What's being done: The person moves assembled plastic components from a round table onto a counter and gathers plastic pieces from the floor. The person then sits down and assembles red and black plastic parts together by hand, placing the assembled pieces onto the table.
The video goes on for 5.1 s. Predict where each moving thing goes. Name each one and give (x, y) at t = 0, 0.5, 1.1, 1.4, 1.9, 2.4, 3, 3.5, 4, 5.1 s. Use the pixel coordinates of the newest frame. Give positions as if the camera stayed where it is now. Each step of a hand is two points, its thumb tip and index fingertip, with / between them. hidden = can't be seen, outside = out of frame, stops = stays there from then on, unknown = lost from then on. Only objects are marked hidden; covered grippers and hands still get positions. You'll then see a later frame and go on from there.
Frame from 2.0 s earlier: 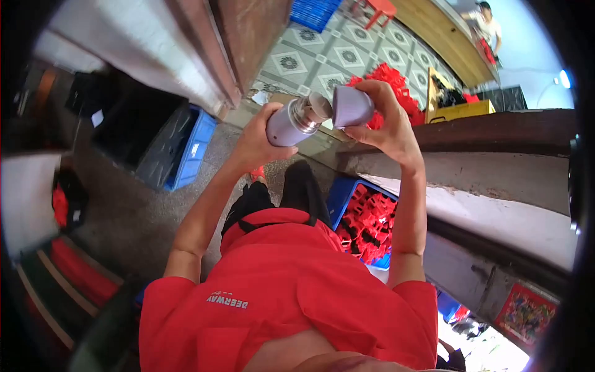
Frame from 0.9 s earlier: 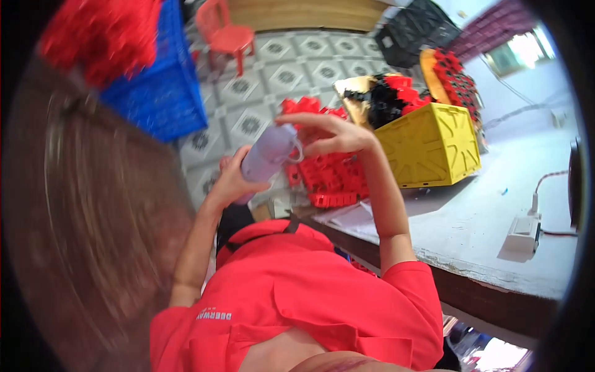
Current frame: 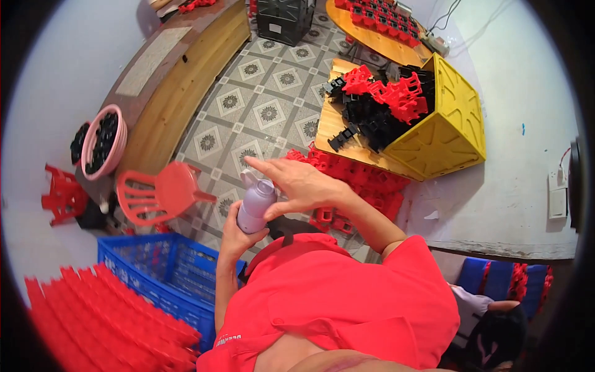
lavender thermos bottle: (251, 215) (248, 102) (279, 39) (315, 35) (344, 34) (365, 19) (419, 18) (431, 42) (437, 62) (435, 44)
lavender thermos lid: (261, 194) (270, 29) outside (340, 1) (368, 0) outside (430, 25) (441, 48) (448, 67) (412, 5)
left hand: (267, 231)/(246, 203) (253, 107)/(254, 90) (278, 40)/(288, 36) (313, 36)/(325, 31) (333, 39)/(350, 35) (340, 12)/(349, 10) (338, 8)/(345, 8) (346, 12)/(350, 12) (351, 15)/(353, 14) (313, 6)/(312, 4)
right hand: (266, 214)/(251, 158) (260, 78)/(267, 53) (287, 17)/(299, 16) (330, 14)/(338, 18) (344, 23)/(361, 28) (361, 20)/(375, 25) (426, 23)/(437, 32) (437, 44)/(447, 51) (449, 59)/(454, 66) (356, 12)/(368, 10)

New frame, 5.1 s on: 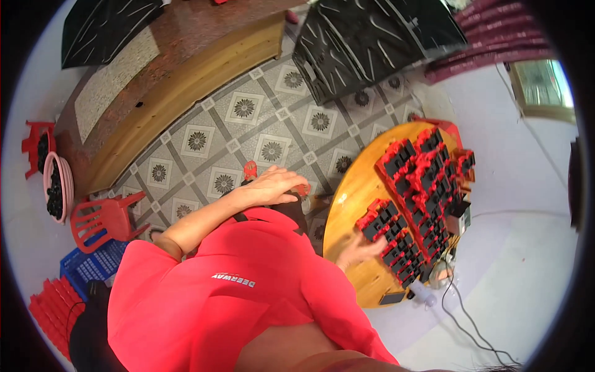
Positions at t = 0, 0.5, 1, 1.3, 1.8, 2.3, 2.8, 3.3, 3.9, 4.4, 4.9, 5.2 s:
left hand: (295, 203)/(307, 187) (253, 159)/(252, 140) (214, 145)/(208, 128) (199, 149)/(196, 130) (201, 140)/(200, 120) (208, 139)/(203, 121) (201, 150)/(192, 138) (150, 206)/(138, 204) (134, 241)/(128, 244) (96, 245)/(94, 249) stops
right hand: (367, 236)/(388, 243) (329, 137)/(341, 118) (298, 107)/(302, 84) (299, 105)/(319, 90) (373, 51)/(400, 50) (277, 134)/(281, 129) (293, 110)/(291, 109) (205, 134)/(203, 131) (156, 163)/(155, 160) (107, 203)/(107, 202) (89, 232)/(80, 230) (81, 228)/(74, 225)

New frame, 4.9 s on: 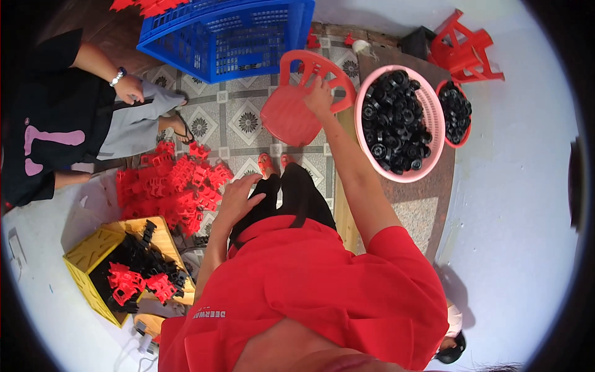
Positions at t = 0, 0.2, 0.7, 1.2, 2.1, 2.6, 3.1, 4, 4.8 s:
red plastic chair with backrest: (300, 104) (301, 104) (298, 106) (296, 109) (306, 111) (311, 112) hidden hidden hidden
brown wooden door: (133, 38) (133, 38) (133, 38) (133, 38) (133, 38) (133, 38) (133, 38) (85, 33) (34, 123)
left hand: (263, 195)/(260, 177) (265, 201)/(257, 183) (285, 195)/(275, 179) (295, 192)/(282, 176) (239, 118)/(273, 95) (150, 157)/(145, 147) (130, 120)/(123, 117) (124, 126)/(117, 133) (126, 171)/(124, 185)
right hand: (304, 94)/(320, 74) (321, 72)/(336, 60) (324, 80)/(333, 73) (323, 87)/(332, 77) (335, 21)/(339, 21) (273, 101)/(275, 94) unknown

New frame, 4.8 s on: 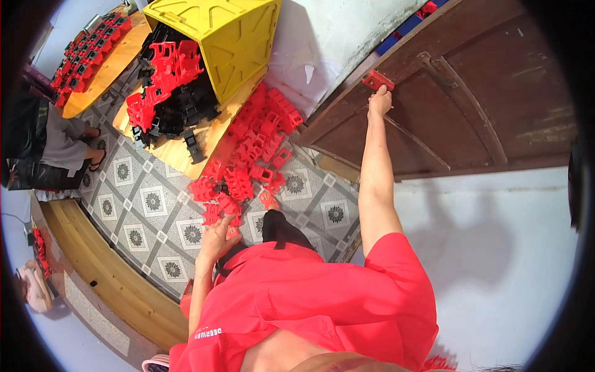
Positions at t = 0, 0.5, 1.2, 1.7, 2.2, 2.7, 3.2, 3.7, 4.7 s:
red plastic chair with backrest: hidden (209, 320) (209, 320) (209, 320) (213, 324) (171, 295) (134, 284) stops
brown wooden door: (451, 107) (443, 89) hidden hidden outside outside outside outside hidden
left hand: (240, 238)/(233, 215) (261, 213)/(248, 195) (241, 260)/(223, 260) (243, 311)/(237, 319) (245, 307)/(253, 311) (244, 328)/(249, 334) (241, 335)/(245, 337) (230, 341)/(234, 345) (236, 343)/(242, 352)
right hand: (384, 84)/(378, 91) (383, 55)/(376, 56) (235, 189)/(234, 188) (206, 307)/(202, 308) (225, 352)/(226, 355) (165, 305)/(164, 304) (174, 302)/(179, 302) (220, 340)/(223, 342) unknown

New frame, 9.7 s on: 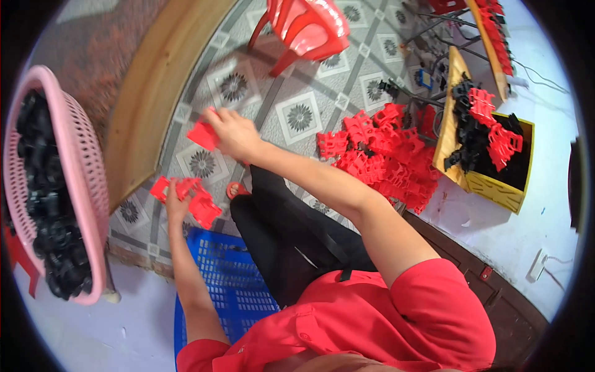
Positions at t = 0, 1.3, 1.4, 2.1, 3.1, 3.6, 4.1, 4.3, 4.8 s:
bunch of red plastic pieces: (189, 198) (477, 112) (479, 106) (492, 95) (488, 100) (493, 79) (493, 79) hidden hidden
red plastic piece: (205, 133) (456, 178) (456, 179) (456, 170) (485, 164) (488, 159) (488, 159) (488, 159) hidden
left hand: (188, 196)/(178, 177) (488, 102)/(484, 89) (490, 95)/(487, 85) (504, 93)/(503, 90) (490, 115)/(489, 103) (477, 60)/(473, 54) (479, 18)/(467, 10) (493, 22)/(475, 9) (491, 27)/(470, 8)
right hand: (223, 138)/(211, 114) (455, 175)/(449, 178) (455, 174)/(449, 176) (446, 173)/(444, 169) (470, 162)/(464, 164) (456, 154)/(457, 166) (490, 57)/(486, 68) (501, 49)/(493, 60) (499, 44)/(493, 49)

